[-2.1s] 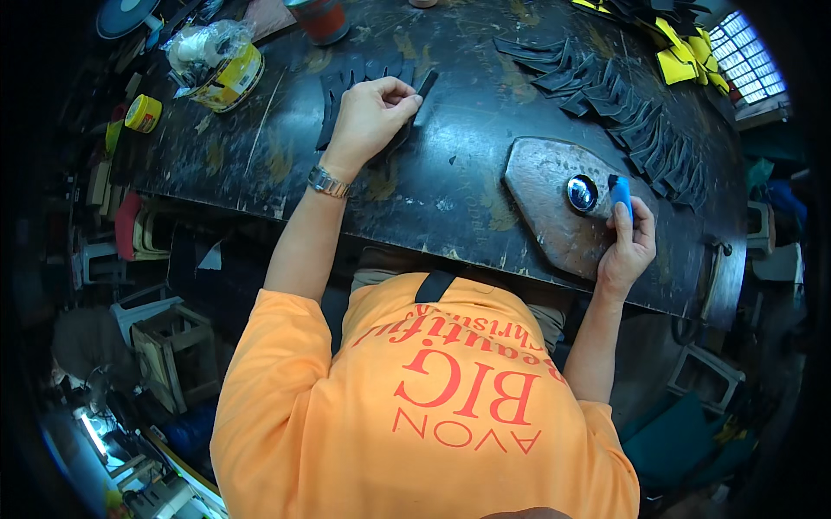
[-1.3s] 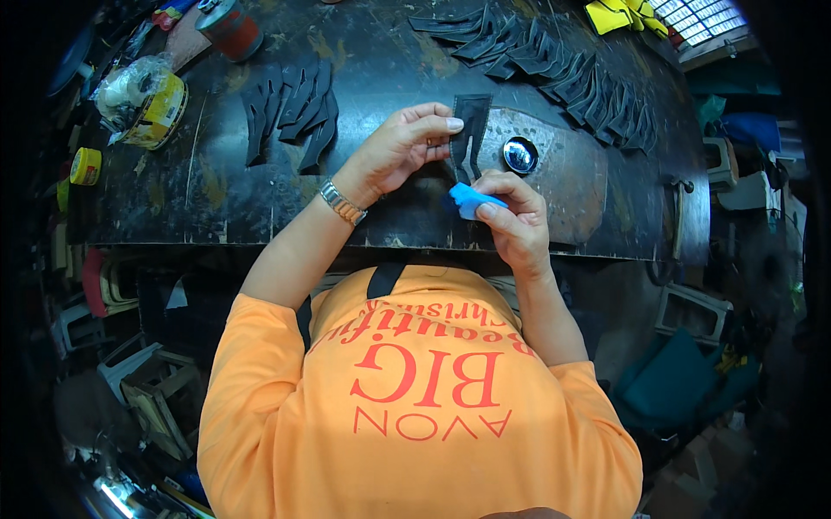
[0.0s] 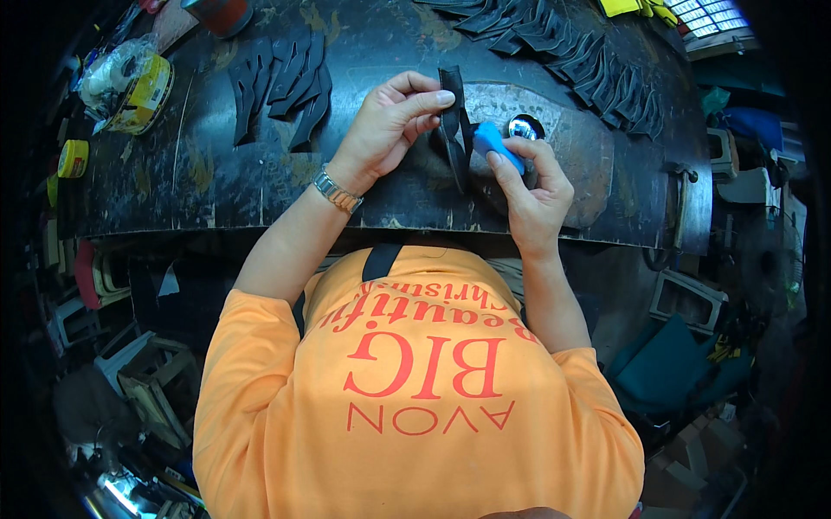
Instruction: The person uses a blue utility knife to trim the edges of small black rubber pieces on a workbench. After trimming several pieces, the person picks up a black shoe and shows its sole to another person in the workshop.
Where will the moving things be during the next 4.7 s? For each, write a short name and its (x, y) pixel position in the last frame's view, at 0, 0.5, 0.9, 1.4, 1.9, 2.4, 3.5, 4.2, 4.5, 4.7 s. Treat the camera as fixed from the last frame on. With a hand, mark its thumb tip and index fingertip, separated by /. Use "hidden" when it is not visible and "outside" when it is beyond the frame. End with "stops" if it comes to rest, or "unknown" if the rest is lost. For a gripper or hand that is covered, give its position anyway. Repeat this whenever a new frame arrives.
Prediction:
blue utility knife: (496, 147) (484, 161) (537, 137) (508, 142) (518, 99) (494, 80) (508, 119) (486, 140) (484, 148) (483, 148)
black slotted rubber piece: (456, 127) (451, 124) (457, 135) (475, 196) (498, 178) (445, 164) (454, 119) (449, 125) (450, 124) (456, 125)
left hand: (442, 99)/(440, 91) (435, 90)/(432, 83) (425, 103)/(417, 91) (460, 221)/(447, 198) (460, 218)/(468, 206) (418, 120)/(422, 104) (465, 86)/(465, 86) (462, 88)/(464, 86) (465, 89)/(465, 84) (472, 91)/(468, 83)
right hand: (493, 160)/(503, 149) (489, 172)/(494, 163) (547, 146)/(542, 133) (524, 144)/(510, 133) (535, 103)/(523, 95) (503, 84)/(500, 75) (505, 133)/(516, 116) (484, 158)/(490, 143) (484, 161)/(487, 145) (482, 162)/(485, 149)

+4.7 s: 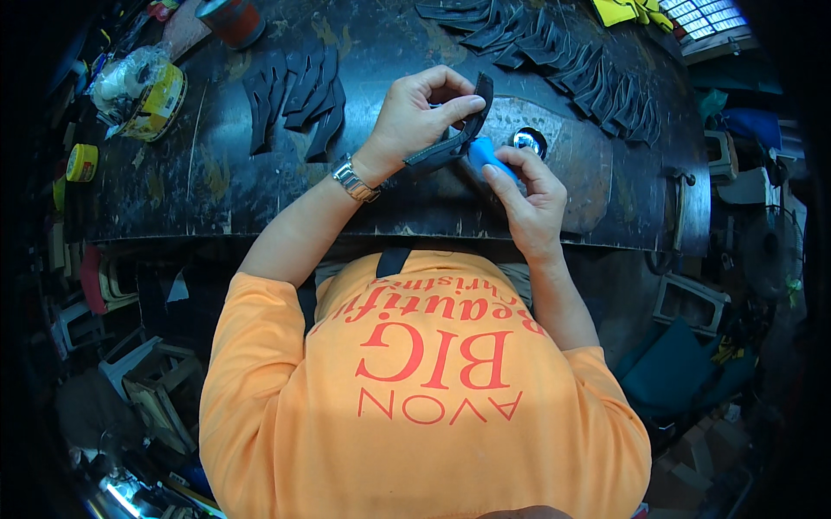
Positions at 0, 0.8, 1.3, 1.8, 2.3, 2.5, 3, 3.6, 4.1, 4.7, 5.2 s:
blue utility knife: (490, 160) (532, 147) (566, 135) (571, 137) (571, 135) (569, 134) (581, 136) (495, 158) (459, 179) (450, 211) (480, 197)
black slotted rubber piece: (464, 138) (447, 126) (465, 2) hidden hidden hidden hidden hidden hidden hidden hidden
black slotted rubber piece: (327, 126) (327, 126) (327, 126) (327, 126) (327, 126) (327, 126) (327, 126) (332, 124) (417, 130) (430, 147) (418, 152)
black slotted rubber piece: hidden hidden hidden hidden hidden hidden (286, 73) (362, 78) stops
left hand: (478, 106)/(475, 97) (464, 87)/(461, 85) outside (389, 9)/(389, 3) (345, 128)/(328, 122) (327, 81)/(308, 79) (282, 58)/(279, 59) (337, 144)/(321, 131) (406, 150)/(404, 139) (420, 115)/(426, 121) (396, 122)/(432, 111)
right hand: (488, 173)/(491, 160) (532, 158)/(538, 147) (564, 142)/(570, 133) (569, 144)/(577, 133) (573, 145)/(578, 134) (571, 144)/(576, 134) (582, 143)/(588, 134) (498, 173)/(502, 152) (465, 197)/(460, 168) (454, 225)/(451, 210) (492, 203)/(482, 185)

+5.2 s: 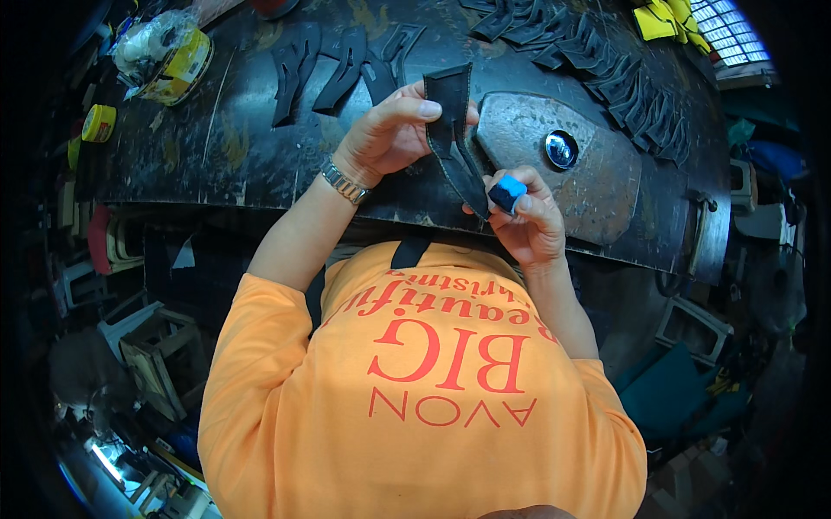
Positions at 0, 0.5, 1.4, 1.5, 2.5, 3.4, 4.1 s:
blue utility knife: (508, 195) (528, 159) (504, 162) (504, 163) (523, 184) (500, 160) (536, 145)
black slotted rubber piece: (451, 140) (466, 128) (473, 147) stops
left hand: (430, 107)/(468, 100) (453, 116)/(452, 106) (463, 126)/(453, 116) (463, 126)/(453, 116) (454, 118)/(445, 107) (460, 124)/(449, 112) (453, 119)/(445, 109)
right hand: (519, 203)/(511, 183) (530, 179)/(537, 158) (506, 174)/(513, 164) (507, 176)/(514, 166) (525, 191)/(530, 182) (504, 169)/(512, 160) (536, 160)/(547, 148)

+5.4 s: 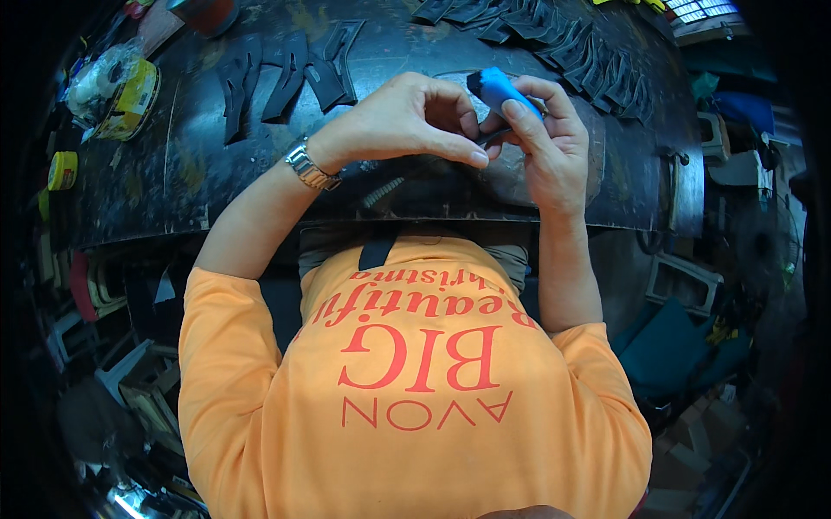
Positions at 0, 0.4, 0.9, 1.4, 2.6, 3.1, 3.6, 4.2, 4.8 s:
blue utility knife: (503, 96) (522, 105) (486, 132) (474, 149) (512, 134) (585, 139) (576, 138) (562, 130) (495, 143)
black slotted rubber piece: (483, 140) (429, 140) (429, 141) (432, 143) (422, 119) (550, 29) hidden hidden hidden
left hand: (468, 157)/(466, 137) (458, 102)/(460, 102) (451, 97)/(458, 96) (452, 96)/(458, 95) (456, 76)/(456, 73) (574, 13)/(565, 10) outside (332, 67)/(318, 62) (347, 54)/(330, 31)
right hand: (513, 108)/(507, 85) (522, 120)/(528, 104) (488, 145)/(495, 128) (476, 161)/(479, 147) (516, 149)/(525, 134) (586, 148)/(591, 141) (575, 146)/(582, 138) (561, 144)/(569, 132) (498, 158)/(504, 140)

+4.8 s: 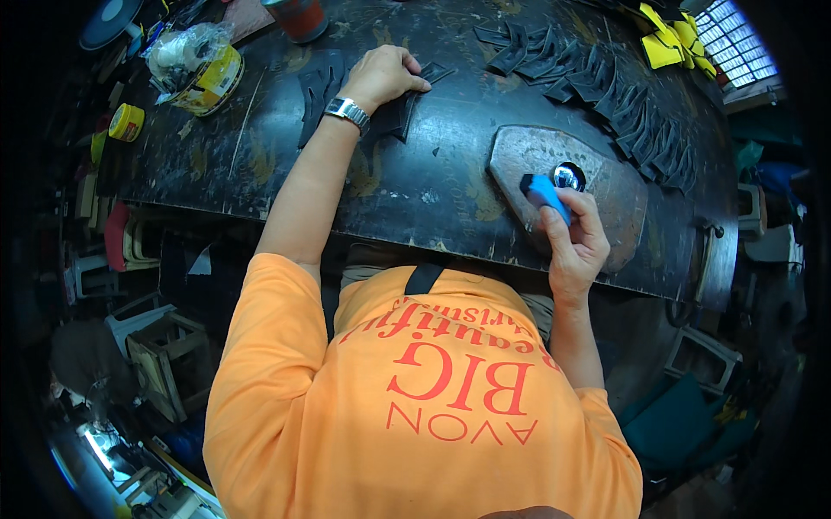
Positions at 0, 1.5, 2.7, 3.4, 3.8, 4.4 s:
blue utility knife: (545, 197) (521, 204) (546, 191) (529, 186) (520, 204) (572, 187)
black slotted rubber piece: (414, 93) (498, 143) (494, 167) (495, 169) (492, 166) (503, 158)
left hand: (423, 88)/(410, 63) (498, 115)/(500, 112) (487, 128)/(489, 117) (490, 131)/(491, 120) (487, 129)/(487, 118) (460, 116)/(456, 110)
right hand: (546, 211)/(554, 196) (523, 218)/(528, 195) (548, 209)/(554, 190) (528, 198)/(535, 187) (523, 212)/(527, 205) (585, 196)/(579, 184)

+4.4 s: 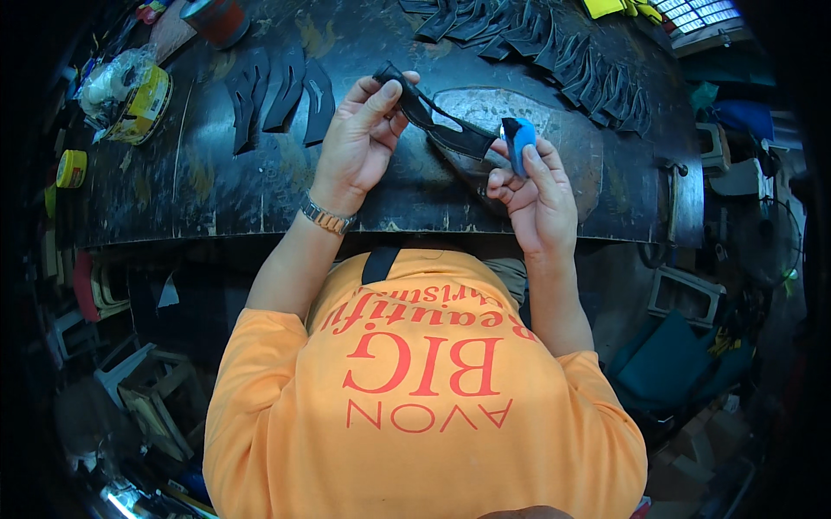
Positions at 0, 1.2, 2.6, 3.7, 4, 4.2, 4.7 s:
blue utility knife: (521, 143) (557, 125) (472, 168) (563, 141) (559, 145) (569, 149) (566, 149)
black slotted rubber piece: (441, 125) (429, 163) (438, 157) (444, 112) (533, 53) (586, 64) hidden
left hand: (390, 89)/(385, 83) (443, 125)/(452, 117) (444, 111)/(447, 103) (449, 62)/(454, 58) (539, 20)/(536, 16) (598, 45)/(590, 41) (579, 42)/(578, 34)
right hand: (535, 150)/(528, 139) (558, 133)/(559, 121) (473, 177)/(478, 166) (561, 146)/(567, 137) (559, 152)/(563, 142) (569, 156)/(572, 147) (567, 157)/(573, 148)

